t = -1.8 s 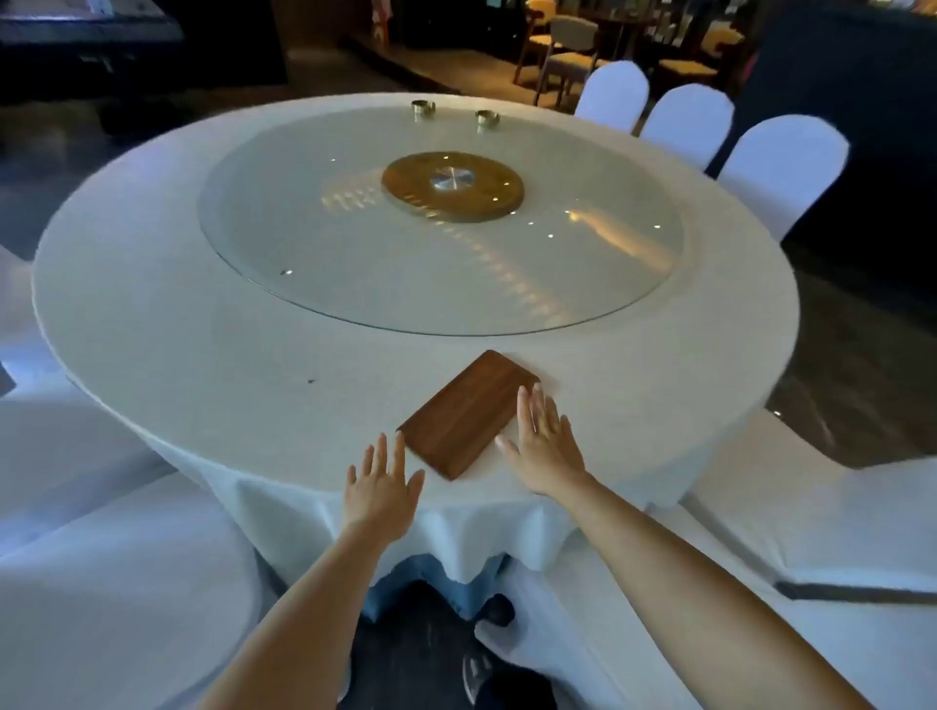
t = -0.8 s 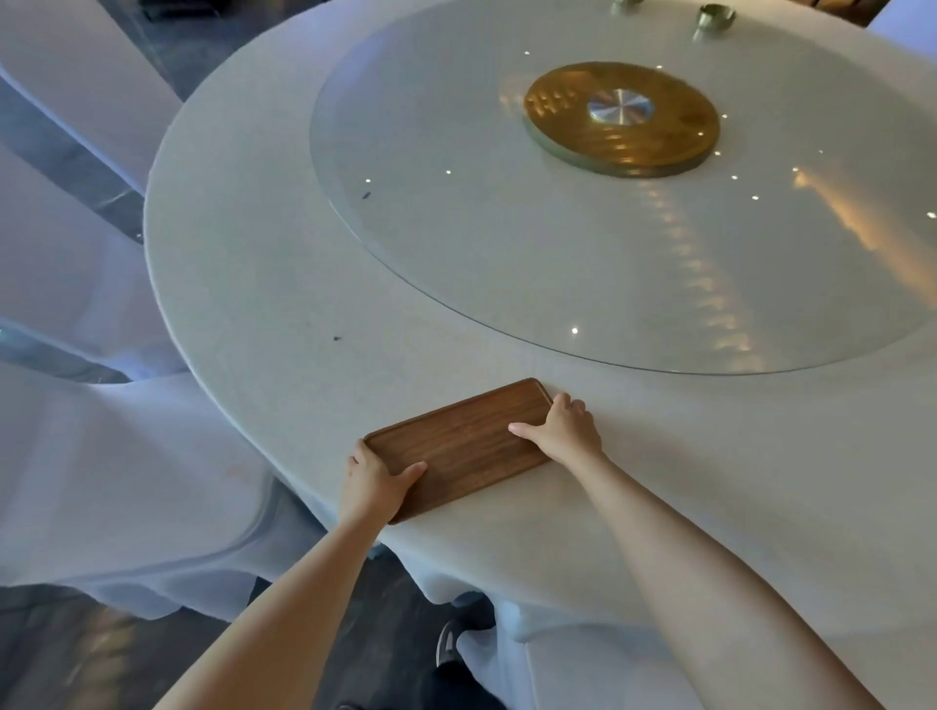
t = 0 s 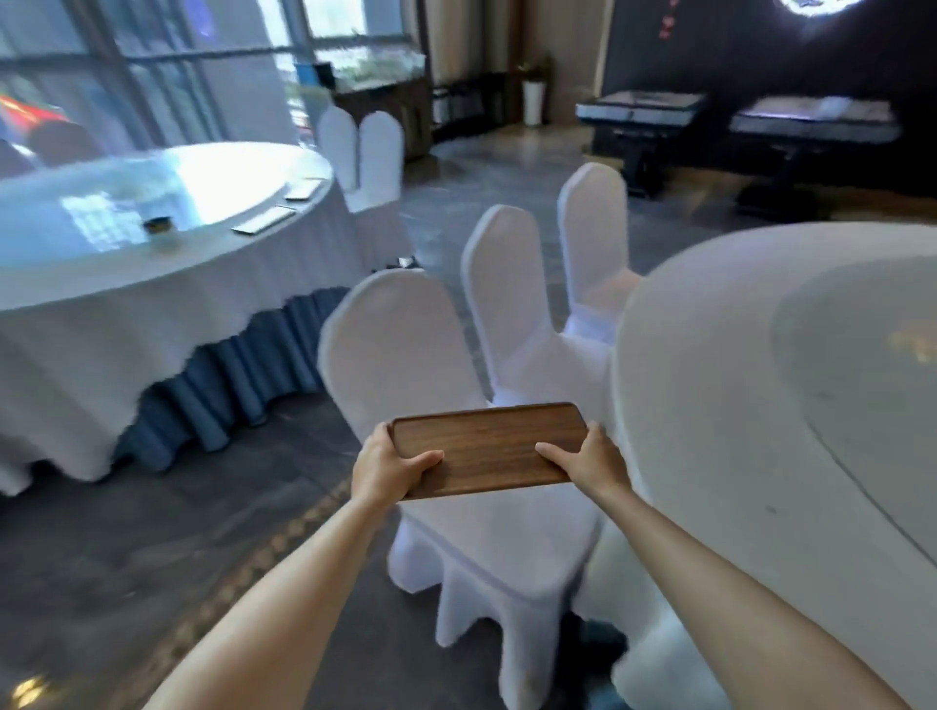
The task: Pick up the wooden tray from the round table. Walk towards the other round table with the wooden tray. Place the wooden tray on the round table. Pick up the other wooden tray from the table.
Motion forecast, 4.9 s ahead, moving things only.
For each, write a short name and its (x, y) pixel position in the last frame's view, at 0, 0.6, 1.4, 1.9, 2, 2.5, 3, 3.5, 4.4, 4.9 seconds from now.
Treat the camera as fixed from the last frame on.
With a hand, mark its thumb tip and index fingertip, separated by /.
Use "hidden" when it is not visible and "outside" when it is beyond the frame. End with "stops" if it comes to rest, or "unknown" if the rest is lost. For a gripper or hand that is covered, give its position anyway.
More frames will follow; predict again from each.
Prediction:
brown wooden tray: (489, 449) (219, 319) (189, 230) (252, 210) (259, 205) (267, 210) stops
left hand: (442, 450)/(400, 429) (174, 327)/(124, 321) (164, 238)/(139, 235) (234, 217)/(215, 221) (241, 213)/(222, 218) (255, 218)/(233, 226) (260, 220)/(236, 229) (257, 224)/(232, 230) (270, 193)/(258, 202) (303, 195)/(293, 207)
right hand: (536, 445)/(580, 438) (262, 306)/(309, 291) (219, 223)/(250, 220) (274, 203)/(295, 201) (280, 199)/(299, 197) (283, 202)/(295, 201) (283, 206)/(291, 208) (285, 210)/(287, 209) (298, 182)/(301, 179) (318, 175)/(320, 175)

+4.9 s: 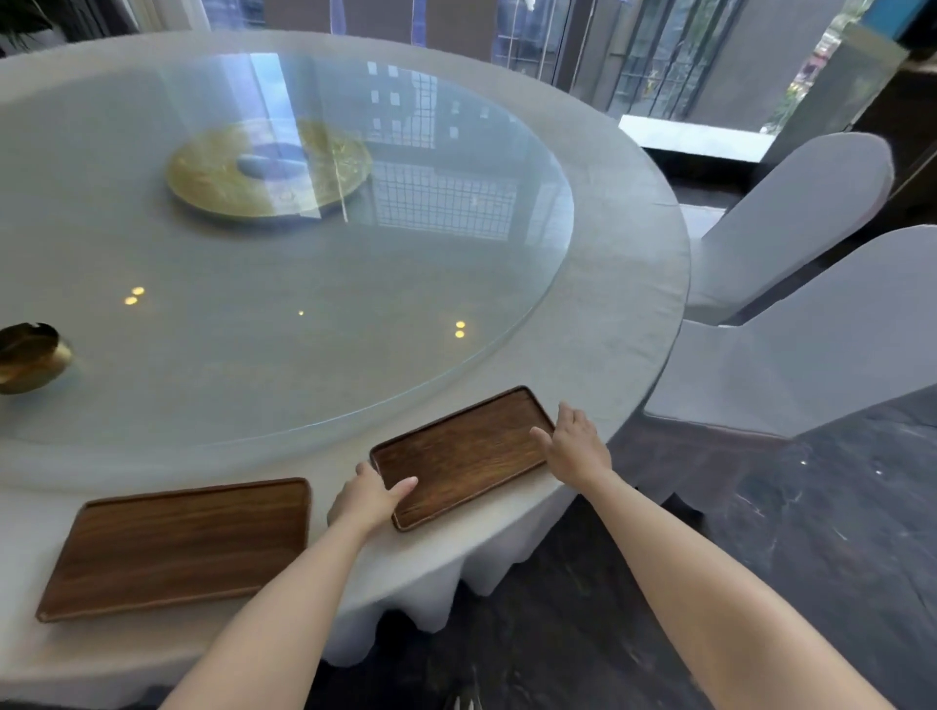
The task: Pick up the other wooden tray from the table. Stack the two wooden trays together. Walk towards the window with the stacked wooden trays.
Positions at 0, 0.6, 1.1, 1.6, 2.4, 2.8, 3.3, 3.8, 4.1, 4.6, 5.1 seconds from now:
dark wooden tray: (466, 455) (465, 462) (375, 447) (216, 504) (197, 541) (201, 540) (206, 534) (386, 500) (622, 508) outside outside
left hand: (413, 474)/(367, 476) (418, 488)/(371, 480) (302, 478)/(263, 459) (119, 532)/(83, 515) (106, 562)/(73, 539) (117, 553)/(94, 526) (118, 540)/(109, 499) (320, 477)/(314, 436) (560, 470)/(537, 424) outside outside
right hand: (535, 425)/(562, 405) (534, 426)/(559, 433) (456, 417)/(489, 429) (304, 481)/(344, 490) (275, 528)/(316, 527) (273, 524)/(310, 530) (273, 530)/(312, 524) (454, 537)/(486, 542) (722, 574)/(739, 587) outside outside

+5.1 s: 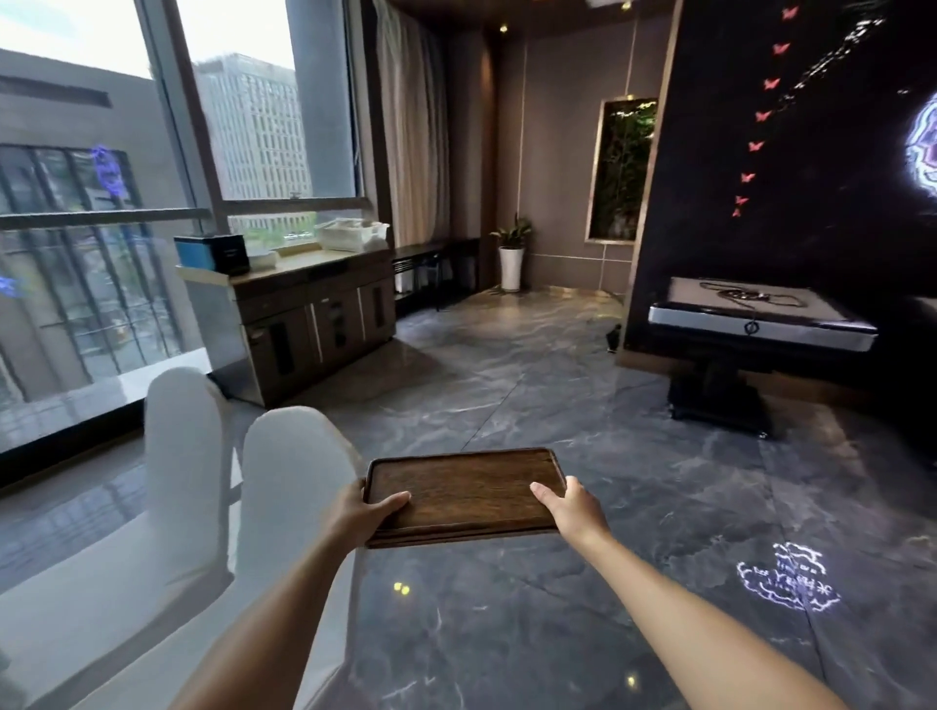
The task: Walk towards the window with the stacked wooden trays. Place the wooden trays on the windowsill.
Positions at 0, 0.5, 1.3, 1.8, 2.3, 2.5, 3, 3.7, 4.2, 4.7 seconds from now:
dark wooden tray: (464, 496) (463, 374) (417, 286) (405, 260) (387, 241) (376, 240) (352, 234) (315, 238) (294, 250) (289, 255)
left hand: (409, 494)/(389, 492) (430, 367)/(413, 367) (401, 284)/(389, 291) (391, 259)/(383, 262) (375, 240)/(366, 243) (365, 239)/(357, 242) (343, 234)/(333, 237) (310, 236)/(302, 241) (288, 248)/(282, 252) (282, 255)/(276, 260)
right hand: (532, 482)/(552, 499) (502, 369)/(514, 379) (438, 280)/(444, 286) (423, 255)/(427, 260) (401, 236)/(404, 240) (390, 235)/(392, 239) (364, 230)/(366, 233) (324, 235)/(325, 239) (304, 247)/(306, 250) (297, 251)/(301, 255)

